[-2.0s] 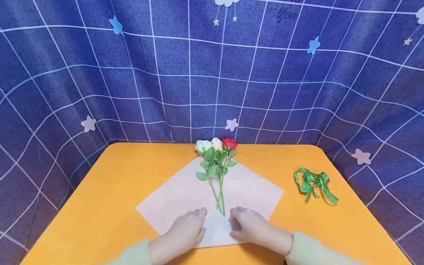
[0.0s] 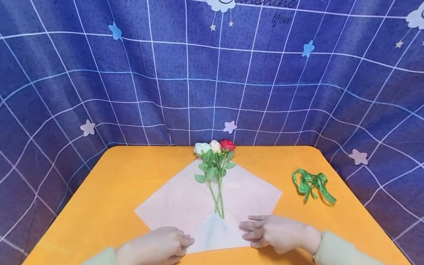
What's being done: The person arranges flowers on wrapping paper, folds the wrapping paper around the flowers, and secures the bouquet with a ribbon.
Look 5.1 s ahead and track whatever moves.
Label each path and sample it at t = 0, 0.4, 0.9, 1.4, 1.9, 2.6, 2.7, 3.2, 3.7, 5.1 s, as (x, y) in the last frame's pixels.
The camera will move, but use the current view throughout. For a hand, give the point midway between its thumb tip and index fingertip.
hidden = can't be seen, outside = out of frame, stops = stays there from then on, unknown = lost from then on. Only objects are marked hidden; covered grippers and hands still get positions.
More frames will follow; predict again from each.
pale pink wrapping paper: (211, 203) (210, 203) (211, 203) (211, 202) (215, 200) (224, 201) stops
left hand: (177, 257) (177, 255) (177, 248) (183, 241) (204, 234) (215, 237) (213, 241) (213, 249) (214, 254) (203, 190)
right hand: (253, 243) (242, 242) (218, 241) (212, 242) (210, 246) (233, 230) (236, 224) (234, 254) (227, 250) (224, 249)

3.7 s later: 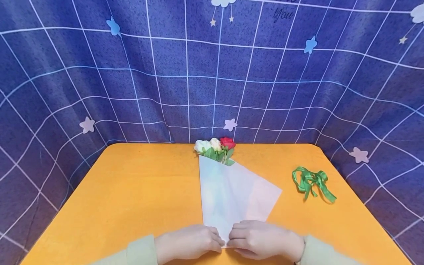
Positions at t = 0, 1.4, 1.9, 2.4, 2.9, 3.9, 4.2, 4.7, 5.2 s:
left hand: (213, 252) (202, 189) (202, 171) (199, 167) (214, 197) (220, 242) (222, 245) (218, 248) (221, 244)
right hand: (226, 249) (223, 247) (223, 246) (225, 245) (228, 247) (245, 252) (258, 200) (272, 185) (266, 176)

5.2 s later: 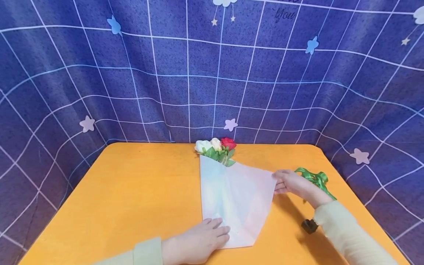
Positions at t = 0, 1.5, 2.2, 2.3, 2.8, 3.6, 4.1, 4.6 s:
pale pink wrapping paper: (227, 199) (219, 198) (214, 199) stops
left hand: (221, 244) (217, 256) (223, 258) (222, 259) (217, 264) outside (223, 256) (222, 258)
right hand: (267, 177) (232, 164) (212, 173) (211, 173) (203, 191) (207, 220) (208, 217) (211, 207)

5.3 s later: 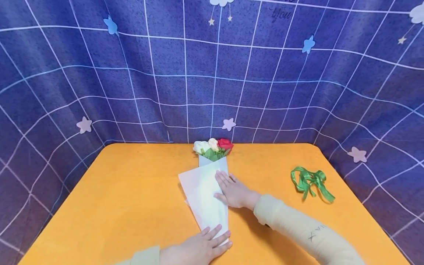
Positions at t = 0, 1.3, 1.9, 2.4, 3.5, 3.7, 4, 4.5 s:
pale pink wrapping paper: (210, 199) (212, 200) (212, 201) (212, 201) (208, 199) (204, 199) (194, 199) (172, 201)
bunch of three roses: (213, 154) (213, 154) (213, 154) (212, 154) (208, 151) (203, 149) (194, 148) (173, 150)
left hand: (223, 258) (213, 231) (208, 224) (206, 223) (200, 204) (197, 205) (187, 206) (166, 206)
right hand: (211, 185) (221, 176) (225, 202) (216, 205) (209, 204) (205, 204) (195, 203) (173, 204)

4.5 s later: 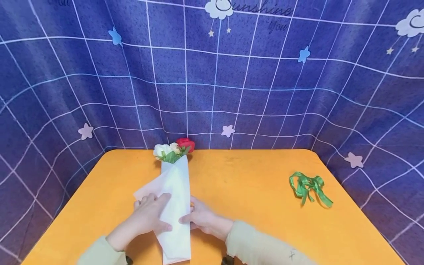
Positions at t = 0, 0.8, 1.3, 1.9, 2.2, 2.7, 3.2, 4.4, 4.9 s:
pale pink wrapping paper: (172, 206) (161, 210) stops
bunch of three roses: (174, 156) (168, 162) stops
left hand: (167, 211) (167, 200) (167, 201) (170, 204) stops
right hand: (174, 210) (163, 219) (174, 226) (200, 211) (212, 199) (237, 186) (261, 176) (291, 185) (276, 179)

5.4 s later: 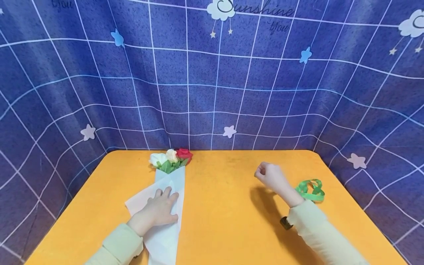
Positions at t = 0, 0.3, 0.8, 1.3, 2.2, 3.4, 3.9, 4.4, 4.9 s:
green satin ribbon: (308, 191) (299, 191) (283, 190) (261, 194) (249, 198) (217, 200) (210, 199) stops
right hand: (254, 173) (237, 175) (211, 182) (185, 195) (171, 207) (205, 204) (233, 200) (260, 195) (281, 187)

